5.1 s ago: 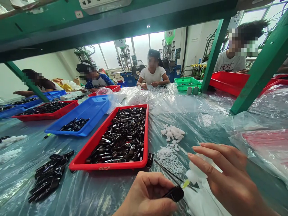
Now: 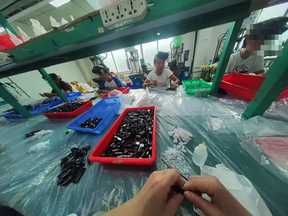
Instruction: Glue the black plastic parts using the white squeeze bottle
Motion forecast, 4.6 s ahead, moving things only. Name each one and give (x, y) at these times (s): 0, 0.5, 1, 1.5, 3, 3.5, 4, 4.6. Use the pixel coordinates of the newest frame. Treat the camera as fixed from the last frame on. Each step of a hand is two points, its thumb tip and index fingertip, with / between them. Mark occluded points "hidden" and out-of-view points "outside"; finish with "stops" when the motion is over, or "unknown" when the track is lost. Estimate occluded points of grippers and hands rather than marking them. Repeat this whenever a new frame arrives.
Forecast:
white squeeze bottle with yellow nozzle: (200, 155) (200, 155) (200, 155) (200, 155) (204, 163) (203, 165) (203, 170) (203, 172)
black plastic part: (178, 189) (181, 183) (181, 184) (174, 176) hidden (181, 186) (183, 189) (184, 191)
left hand: (178, 197)/(182, 190) (187, 187)/(182, 192) (187, 190)/(181, 192) (181, 183)/(178, 181) unknown
right hand: (184, 193)/(183, 204) (185, 186)/(185, 190) (185, 182)/(188, 195) (205, 166)/(207, 157) (213, 161)/(191, 153) (212, 164)/(191, 155) (214, 168)/(196, 155) (219, 183)/(198, 159)

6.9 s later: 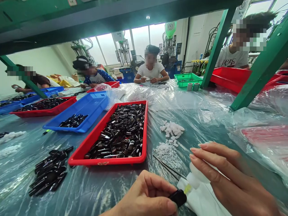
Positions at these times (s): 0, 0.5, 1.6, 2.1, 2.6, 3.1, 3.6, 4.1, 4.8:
white squeeze bottle with yellow nozzle: (198, 174) (198, 174) (198, 171) (199, 174) (199, 176) (198, 175) (197, 168) (196, 153) (193, 145)
black plastic part: (178, 198) (178, 198) (174, 197) (175, 199) (176, 201) (175, 200) (172, 192) (165, 181) (162, 175)
left hand: (178, 207)/(181, 200) (180, 204)/(184, 204) (179, 215)/(179, 195) outside/(180, 199) outside/(182, 202) outside/(180, 199) (179, 208)/(176, 194) (175, 192)/(166, 183) (174, 186)/(163, 178)
right hand: (210, 179)/(191, 160) (215, 181)/(191, 161) (209, 168)/(192, 158) (213, 171)/(193, 160) (214, 173)/(192, 162) (213, 174)/(191, 162) (209, 162)/(190, 155) (203, 150)/(191, 142) (190, 149)/(193, 131)

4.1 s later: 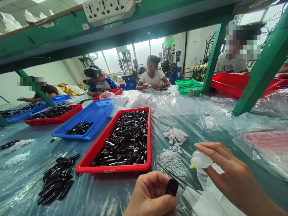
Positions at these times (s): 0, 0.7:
white squeeze bottle with yellow nozzle: (201, 160) (198, 152)
black plastic part: (172, 188) (168, 182)
left hand: (182, 199)/(173, 190) (181, 193)/(169, 186)
right hand: (207, 157)/(195, 149) (194, 155)/(198, 137)

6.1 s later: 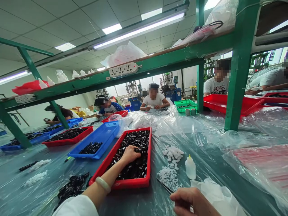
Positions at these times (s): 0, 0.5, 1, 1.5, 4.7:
handful of black plastic parts: (136, 151) (129, 149) (150, 171) (167, 198) (157, 180)
left hand: (142, 152)/(141, 151) (135, 143)/(136, 144) (157, 166)/(156, 164) (169, 204)/(176, 196) (177, 215)/(178, 213)
right hand: (177, 210)/(171, 204) (177, 207)/(173, 203) (179, 203)/(173, 200) (183, 206)/(176, 206) unknown

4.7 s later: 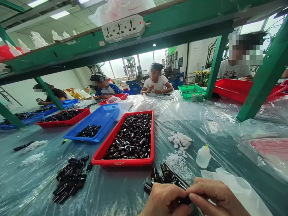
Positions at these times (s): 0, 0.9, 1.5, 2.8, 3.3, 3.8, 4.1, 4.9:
white squeeze bottle with yellow nozzle: (203, 157) (203, 157) (201, 160) (205, 175) (205, 176) (206, 178) (205, 180) (206, 176)
black plastic part: (184, 199) (178, 185) (179, 186) (185, 198) (186, 200) (189, 203) (190, 205) (186, 201)
left hand: (190, 207)/(189, 202) (187, 188)/(178, 187) (189, 194)/(183, 190) (192, 209)/(188, 202) (194, 211)/(190, 203) (195, 215)/(192, 205) (196, 215)/(193, 207) outside/(190, 191)

